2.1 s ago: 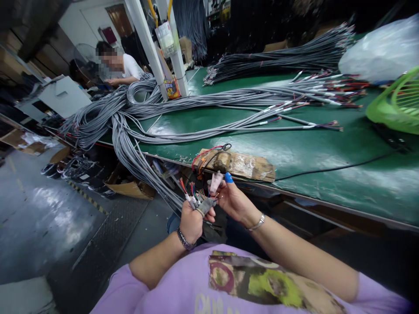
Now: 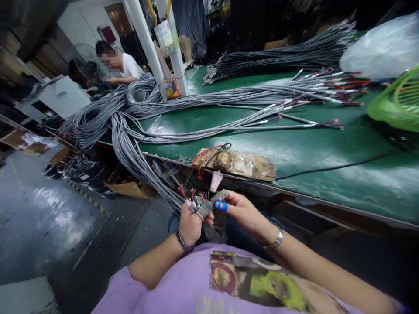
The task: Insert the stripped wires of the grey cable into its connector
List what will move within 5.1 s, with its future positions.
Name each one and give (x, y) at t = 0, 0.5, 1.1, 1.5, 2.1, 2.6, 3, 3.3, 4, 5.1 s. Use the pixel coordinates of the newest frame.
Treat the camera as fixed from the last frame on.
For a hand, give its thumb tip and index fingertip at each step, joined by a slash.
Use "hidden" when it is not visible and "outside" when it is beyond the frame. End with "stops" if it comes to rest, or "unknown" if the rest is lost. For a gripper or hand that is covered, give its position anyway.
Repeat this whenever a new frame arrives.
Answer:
bunch of grey cables with stripped ends: (192, 206) (190, 204) (188, 202) (191, 200) (190, 204) (188, 207) (186, 206) (185, 207) (183, 210) (189, 200)
left hand: (210, 202)/(211, 213) (208, 200)/(208, 210) (208, 196)/(208, 205) (210, 194)/(211, 204) (209, 199)/(209, 208) (207, 201)/(208, 210) (207, 202)/(207, 209) (210, 208)/(210, 207) (205, 216)/(205, 213) (210, 201)/(209, 198)
right hand: (218, 205)/(217, 204) (214, 202)/(217, 204) (218, 178)/(211, 186) (222, 171)/(210, 183) (224, 185)/(213, 192) (214, 199)/(214, 203) (214, 199)/(214, 204) (213, 198)/(214, 204) (212, 204)/(212, 210) (221, 173)/(210, 181)

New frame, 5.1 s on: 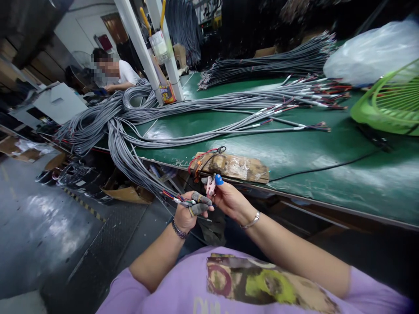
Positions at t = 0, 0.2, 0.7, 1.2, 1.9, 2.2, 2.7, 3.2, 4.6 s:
bunch of grey cables with stripped ends: (186, 203) (186, 203) (186, 216) (184, 213) (192, 208) (193, 209) (187, 215) (181, 216) (161, 230)
left hand: (207, 205)/(206, 201) (206, 205)/(206, 202) (208, 213)/(208, 209) (203, 206)/(203, 202) (210, 202)/(209, 201) (211, 203)/(210, 202) (206, 208)/(204, 207) (199, 211)/(203, 212) (182, 221)/(192, 212)
right hand: (216, 176)/(207, 184) (217, 174)/(205, 183) (214, 199)/(212, 206) (219, 179)/(211, 191) (215, 179)/(207, 186) (215, 180)/(208, 186) (222, 182)/(217, 191) (227, 206)/(225, 208) (209, 223)/(210, 222)

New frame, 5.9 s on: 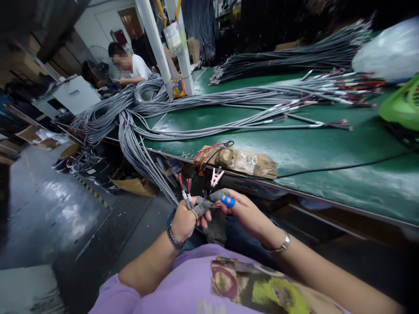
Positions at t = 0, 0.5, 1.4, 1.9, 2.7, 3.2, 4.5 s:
bunch of grey cables with stripped ends: (189, 202) (192, 206) (186, 196) (192, 191) (191, 194) (189, 192) (187, 196)
left hand: (210, 203)/(208, 215) (213, 207)/(212, 221) (208, 199)/(206, 208) (212, 193)/(209, 201) (213, 197)/(210, 207) (210, 193)/(210, 202) (209, 195)/(209, 206)
right hand: (219, 198)/(217, 205) (212, 204)/(214, 206) (223, 179)/(220, 187) (222, 169)/(212, 177) (228, 168)/(214, 179) (221, 168)/(214, 178) (227, 171)/(217, 184)

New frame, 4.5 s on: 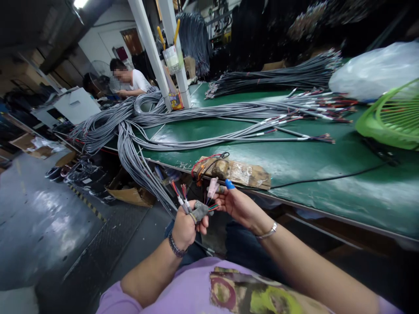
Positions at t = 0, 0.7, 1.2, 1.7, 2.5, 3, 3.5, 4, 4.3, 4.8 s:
bunch of grey cables with stripped ends: (185, 207) (183, 211) (180, 205) (178, 209) (183, 210) (181, 214) (183, 210) (186, 208) (190, 209) (191, 208)
left hand: (207, 206)/(206, 217) (204, 210)/(203, 223) (200, 208)/(200, 217) (198, 210)/(195, 219) (205, 212)/(203, 220) (202, 216)/(201, 225) (202, 211)/(201, 221) (208, 208)/(205, 219) (212, 209)/(208, 221) (212, 209)/(209, 219)
right hand: (223, 182)/(214, 195) (231, 155)/(227, 156) (232, 154)/(226, 153) (231, 150)/(228, 148) (237, 152)/(228, 149) (240, 147)/(234, 144) (222, 151)/(220, 154) (231, 155)/(218, 152) (227, 154)/(217, 150) (226, 153)/(216, 151)

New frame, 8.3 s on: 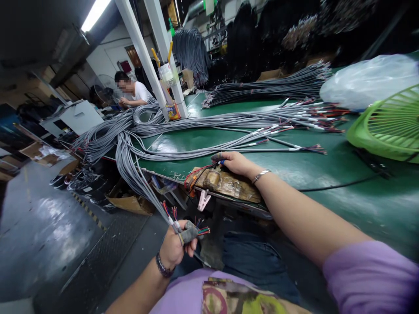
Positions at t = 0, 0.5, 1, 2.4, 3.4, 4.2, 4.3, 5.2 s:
bunch of grey cables with stripped ends: (175, 226) (176, 226) (176, 226) (176, 234) (174, 219) (182, 214) (182, 214) (178, 218)
left hand: (197, 229)/(194, 239) (197, 228)/(195, 238) (197, 227)/(195, 240) (196, 238)/(193, 248) (193, 225)/(193, 233) (200, 219)/(199, 226) (201, 219)/(200, 226) (198, 218)/(197, 228)
right hand: (223, 164)/(211, 160) (224, 164)/(211, 159) (224, 164)/(212, 160) (196, 237)/(195, 233) (207, 200)/(201, 206) (207, 190)/(200, 200) (207, 191)/(200, 200) (211, 195)/(201, 203)

